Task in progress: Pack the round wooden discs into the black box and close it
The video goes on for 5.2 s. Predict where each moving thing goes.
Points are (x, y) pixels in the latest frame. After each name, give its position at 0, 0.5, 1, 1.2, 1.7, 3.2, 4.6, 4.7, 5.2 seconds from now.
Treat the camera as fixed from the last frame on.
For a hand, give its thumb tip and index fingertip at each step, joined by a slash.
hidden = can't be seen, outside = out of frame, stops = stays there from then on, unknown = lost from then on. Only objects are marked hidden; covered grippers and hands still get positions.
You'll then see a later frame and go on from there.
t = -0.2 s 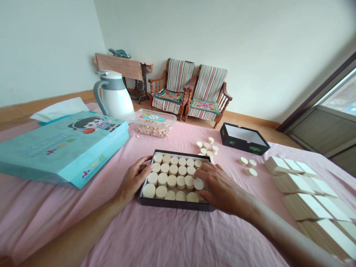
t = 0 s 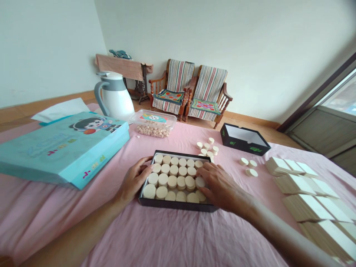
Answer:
round wooden disc: (253, 173) (253, 173) (253, 173) (253, 173) (253, 173) (250, 171) (166, 188) (166, 188) (160, 193)
right hand: (201, 186)/(200, 180) (205, 185)/(201, 180) (196, 186)/(192, 179) (190, 187)/(189, 180) (199, 178)/(198, 172) (250, 171)/(248, 170) (166, 194)/(161, 187) (165, 193)/(160, 187) (172, 192)/(164, 192)

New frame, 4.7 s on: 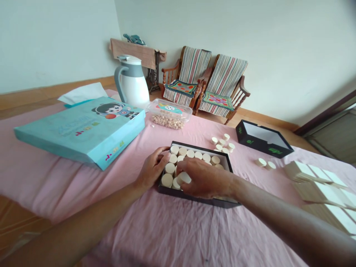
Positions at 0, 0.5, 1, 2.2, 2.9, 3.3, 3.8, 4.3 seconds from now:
round wooden disc: (261, 162) (261, 162) (261, 162) (258, 161) (245, 166) stops
right hand: (184, 183)/(178, 176) (192, 183)/(182, 182) (218, 169)/(210, 167) (257, 162)/(253, 160) (247, 173)/(241, 163) (243, 167)/(233, 165) (229, 190)/(213, 190) (229, 192)/(221, 195)

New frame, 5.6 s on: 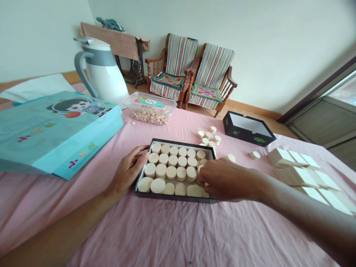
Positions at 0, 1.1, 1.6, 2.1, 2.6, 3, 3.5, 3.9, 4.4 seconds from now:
right hand: (212, 184)/(210, 188) (212, 185)/(207, 190) (218, 180)/(214, 185) (209, 183)/(203, 190) (209, 177)/(207, 185) (219, 189)/(209, 192) (231, 169)/(222, 174) (234, 173)/(221, 178) (211, 183)/(207, 189)

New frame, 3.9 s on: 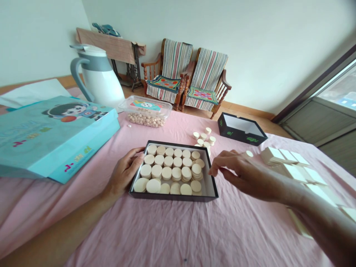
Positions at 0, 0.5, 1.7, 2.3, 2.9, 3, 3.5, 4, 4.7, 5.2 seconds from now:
round wooden disc: (224, 158) (224, 158) (224, 158) (227, 161) (208, 178) (204, 181) (201, 185) (201, 189) (201, 193) (201, 193)
right hand: (226, 172)/(213, 177) (205, 182)/(201, 189) (234, 149)/(228, 151) (227, 163)/(224, 161) (213, 184)/(204, 179) (210, 189)/(199, 184) (207, 190)/(195, 186) (208, 191)/(196, 191) (219, 145)/(214, 136) (212, 144)/(210, 144)

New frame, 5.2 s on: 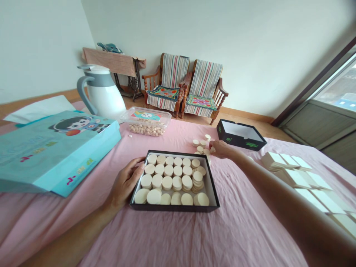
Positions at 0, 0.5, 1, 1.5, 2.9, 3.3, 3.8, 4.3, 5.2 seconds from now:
round wooden disc: (212, 150) (203, 157) (167, 192) (167, 189) (182, 191) (183, 190) (177, 198) (177, 197) (192, 195)
right hand: (212, 151)/(210, 150) (208, 161)/(201, 157) (174, 198)/(163, 193) (175, 195)/(164, 191) (189, 201)/(175, 198) (188, 199)/(175, 194) (188, 195)/(171, 197) (184, 199)/(169, 197) (199, 199)/(187, 199)

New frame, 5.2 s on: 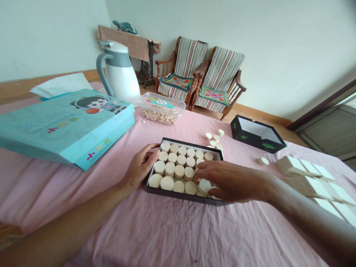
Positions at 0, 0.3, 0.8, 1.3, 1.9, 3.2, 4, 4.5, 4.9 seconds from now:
black box with wooden discs: (188, 171) (188, 171) (187, 171) (184, 171) (188, 172) (213, 179) stops
round wooden disc: (264, 161) (264, 161) (264, 161) (264, 161) (262, 161) (193, 169) (190, 157) (198, 170) (196, 171)
left hand: (161, 151)/(162, 146) (160, 152)/(162, 146) (160, 150)/(160, 144) (160, 150)/(159, 145) (163, 155)/(161, 144) (183, 155)/(185, 150) stops
right hand: (213, 192)/(200, 189) (214, 188)/(199, 185) (251, 144)/(247, 143) (269, 165)/(257, 154) (261, 163)/(257, 160) (196, 174)/(189, 168) (189, 164)/(187, 158) (197, 179)/(196, 172) (197, 178)/(194, 171)

